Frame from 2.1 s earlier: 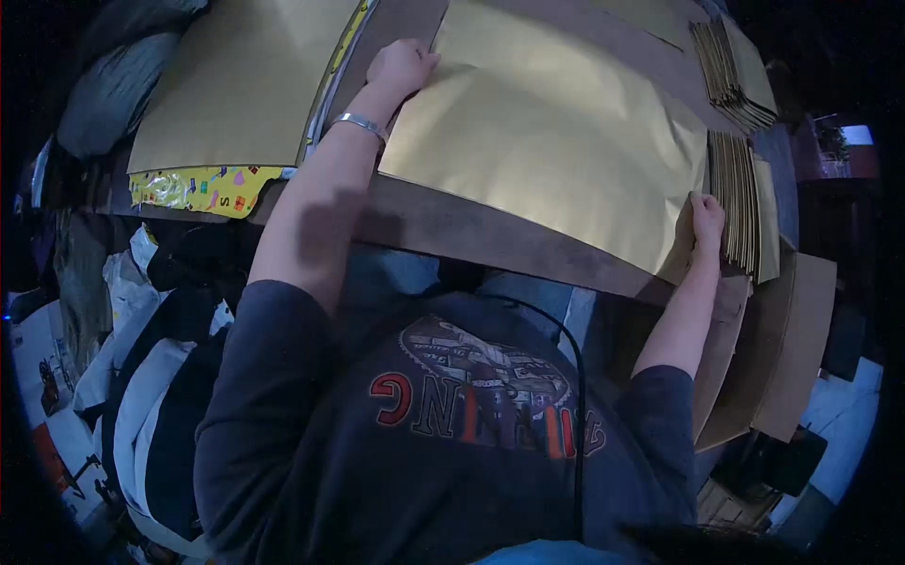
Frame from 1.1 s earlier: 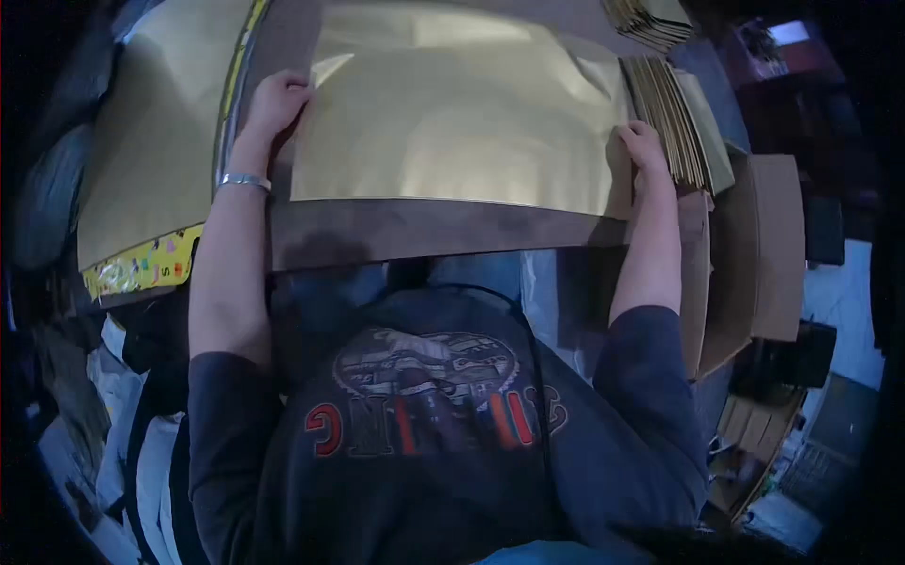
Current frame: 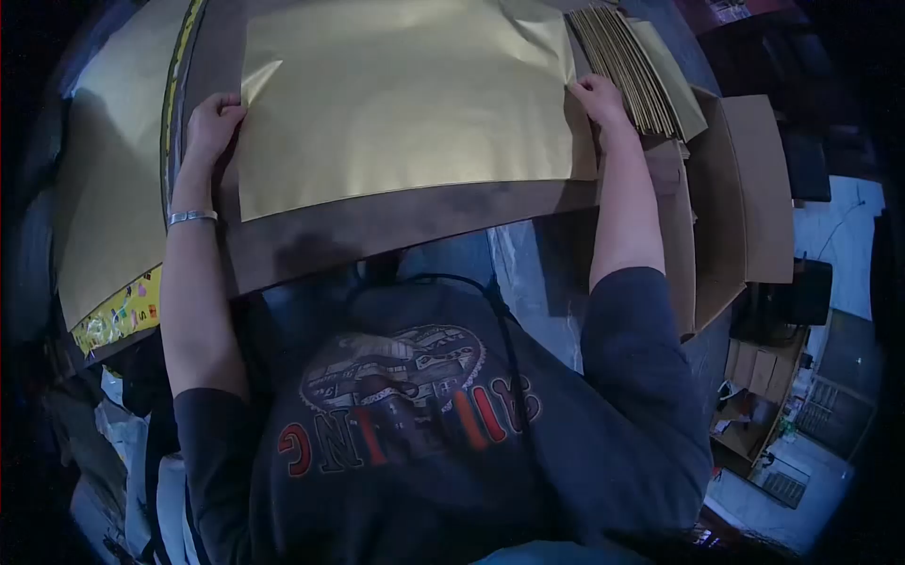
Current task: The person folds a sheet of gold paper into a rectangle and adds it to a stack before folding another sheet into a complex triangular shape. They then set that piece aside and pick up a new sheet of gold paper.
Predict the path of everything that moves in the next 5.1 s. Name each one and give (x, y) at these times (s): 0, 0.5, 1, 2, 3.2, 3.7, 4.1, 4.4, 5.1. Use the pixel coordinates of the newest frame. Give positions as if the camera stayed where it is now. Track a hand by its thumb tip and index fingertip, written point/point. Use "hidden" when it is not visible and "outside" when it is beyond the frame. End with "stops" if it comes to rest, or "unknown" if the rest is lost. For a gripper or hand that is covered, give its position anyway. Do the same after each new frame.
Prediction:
large gold paper sheet: (413, 93) (392, 100) (385, 92) (431, 85) (407, 76) (413, 88) (410, 83) (415, 84) (420, 87)
left hand: (241, 107)/(235, 102) (242, 107)/(236, 102) (242, 108)/(239, 100) (339, 96)/(338, 87) (393, 113)/(386, 72) (439, 44)/(435, 16) (344, 19)/outside (336, 18)/outside (334, 19)/outside
right hand: (567, 86)/(577, 89) (571, 85)/(579, 86) (572, 84)/(582, 87) (494, 76)/(501, 59) (322, 31)/outside (446, 19)/outside (431, 23)/(446, 2) (360, 19)/outside (522, 9)/outside

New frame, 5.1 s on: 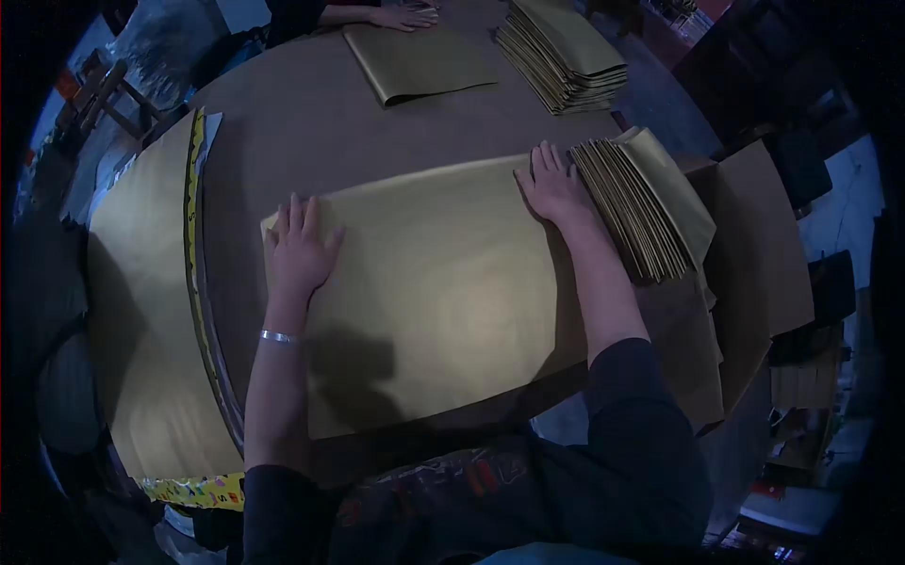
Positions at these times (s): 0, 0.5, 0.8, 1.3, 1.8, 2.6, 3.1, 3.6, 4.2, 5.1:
large gold paper sheet: (438, 294) (438, 293) (432, 284) (419, 293) (399, 295) (452, 275) (468, 325) (439, 455) (395, 386) (426, 423)
left hand: (338, 230)/(308, 199) (348, 206)/(324, 174) (529, 223)/(515, 179) (298, 226)/(274, 201) (293, 221)/(276, 207) (395, 440)/(381, 380) (425, 468)/(441, 442) (397, 518)/(388, 493) (295, 474)/(306, 468) (339, 503)/(341, 493)

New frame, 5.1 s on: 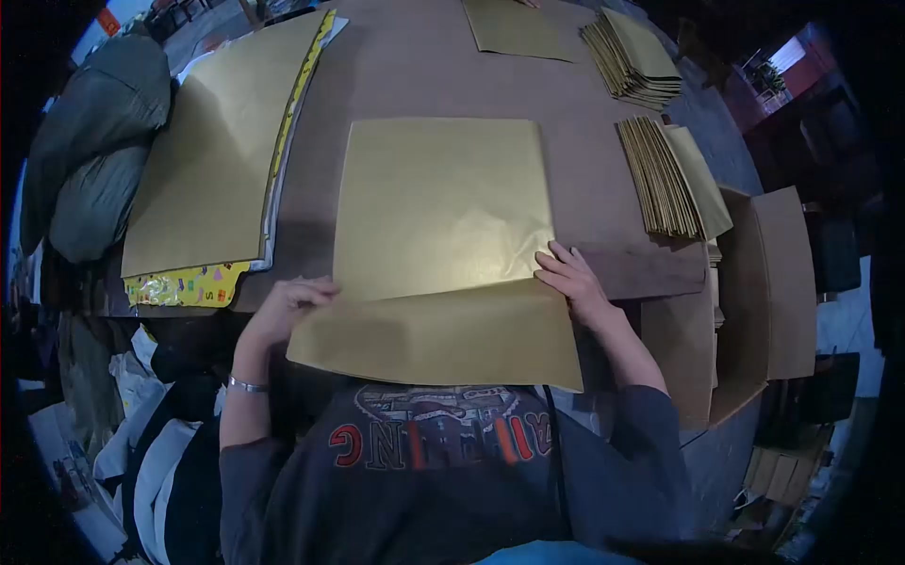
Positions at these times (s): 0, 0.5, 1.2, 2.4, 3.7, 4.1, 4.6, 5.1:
large gold paper sheet: (443, 254) (435, 227) (439, 192) (453, 209) (438, 199) (435, 199) (432, 211) (429, 211)
left hand: (325, 314)/(333, 303) (314, 273)/(311, 250) (337, 226)/(345, 236) (377, 215)/(381, 209) (449, 305)/(460, 251) (448, 272)/(453, 267) (402, 263)/(405, 268) (409, 260)/(390, 217)
right hand: (547, 289)/(540, 270) (555, 255)/(557, 250) (570, 225)/(569, 236) (558, 213)/(574, 196) (429, 304)/(448, 254) (423, 297)/(454, 233) (484, 263)/(472, 252) (487, 258)/(512, 225)

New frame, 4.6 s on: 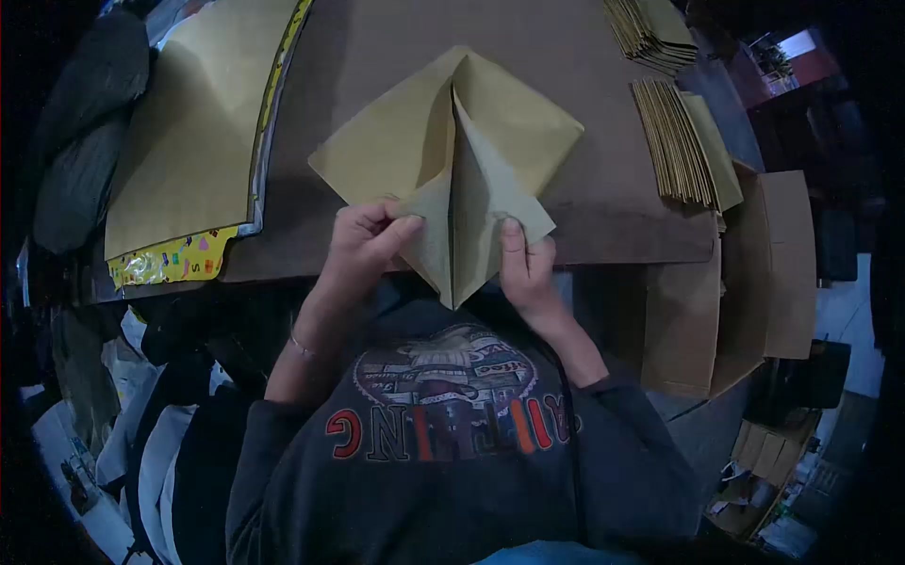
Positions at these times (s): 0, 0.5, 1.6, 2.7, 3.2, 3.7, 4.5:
left hand: (415, 221)/(418, 226) (422, 218)/(402, 169) (373, 228)/(370, 206) (420, 243)/(406, 233) (415, 247)/(429, 204) (412, 237)/(408, 240) (413, 245)/(412, 254)
right hand: (508, 222)/(493, 209) (509, 216)/(535, 181) (564, 249)/(570, 226) (532, 259)/(532, 234) (529, 258)/(527, 235) (524, 255)/(523, 235) (519, 255)/(518, 234)

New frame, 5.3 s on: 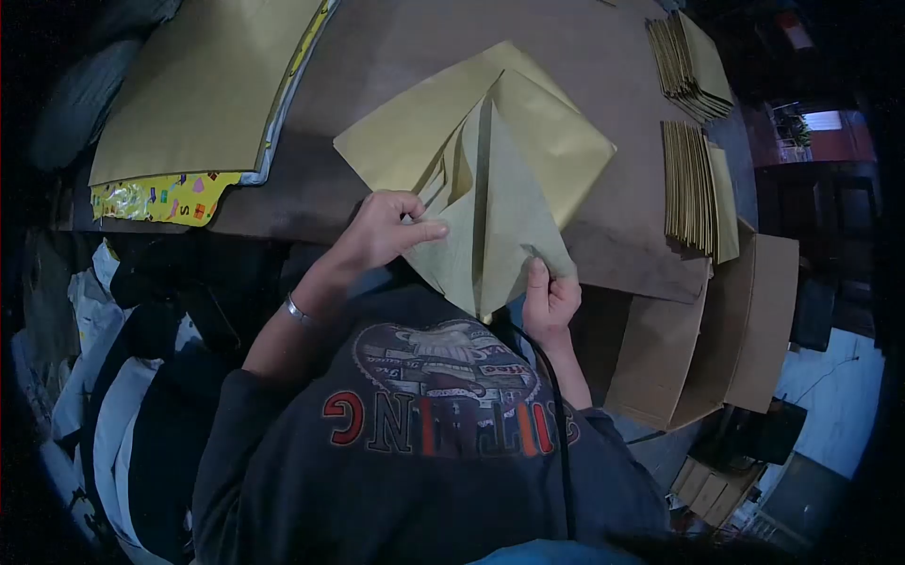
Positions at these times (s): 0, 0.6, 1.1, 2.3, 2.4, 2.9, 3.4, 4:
large gold paper sheet: (481, 172) (492, 163) (498, 163) (485, 174) (482, 174) (480, 167) (483, 159) (488, 151)
left hand: (440, 233)/(416, 232) (483, 231)/(439, 224) (458, 201)/(446, 215) (476, 230)/(444, 223) (485, 235)/(453, 224) (493, 246)/(464, 234) (504, 228)/(469, 221) (512, 234)/(477, 226)
right hand: (536, 263)/(535, 245) (557, 269)/(590, 242) (563, 272)/(583, 249) (547, 274)/(557, 258) (544, 274)/(551, 259) (537, 270)/(540, 256) (483, 283)/(520, 239) (503, 255)/(513, 242)

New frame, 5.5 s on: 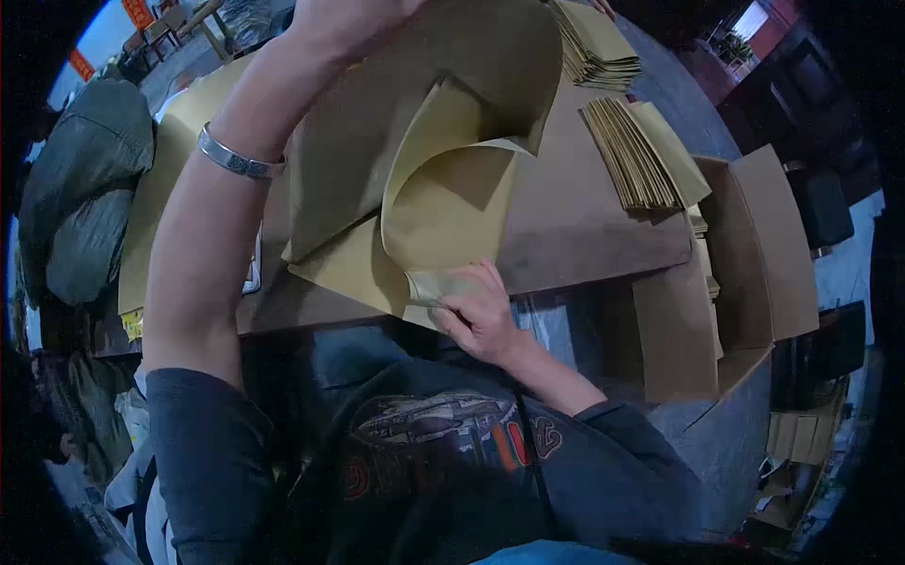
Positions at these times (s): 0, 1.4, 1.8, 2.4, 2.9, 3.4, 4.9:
large gold paper sheet: (417, 99) (409, 126) (411, 133) (424, 151) (433, 127) (515, 43) (532, 163)
large gold paper sheet: (424, 233) (413, 246) (422, 279) (422, 279) (433, 271) (340, 291) (197, 319)
left hand: (414, 16)/(401, 6) (374, 13)/(363, 2) (372, 37)/(363, 25) (348, 167)/(342, 136) (414, 203)/(412, 213) (278, 224)/(278, 217) (276, 400)/(285, 396)
right hand: (440, 316)/(445, 305) (436, 310)/(438, 300) (496, 185)/(519, 147) (506, 57)/(521, 24) (526, 30)/(533, 14) (670, 34)/(672, 17) (659, 33)/(661, 14)

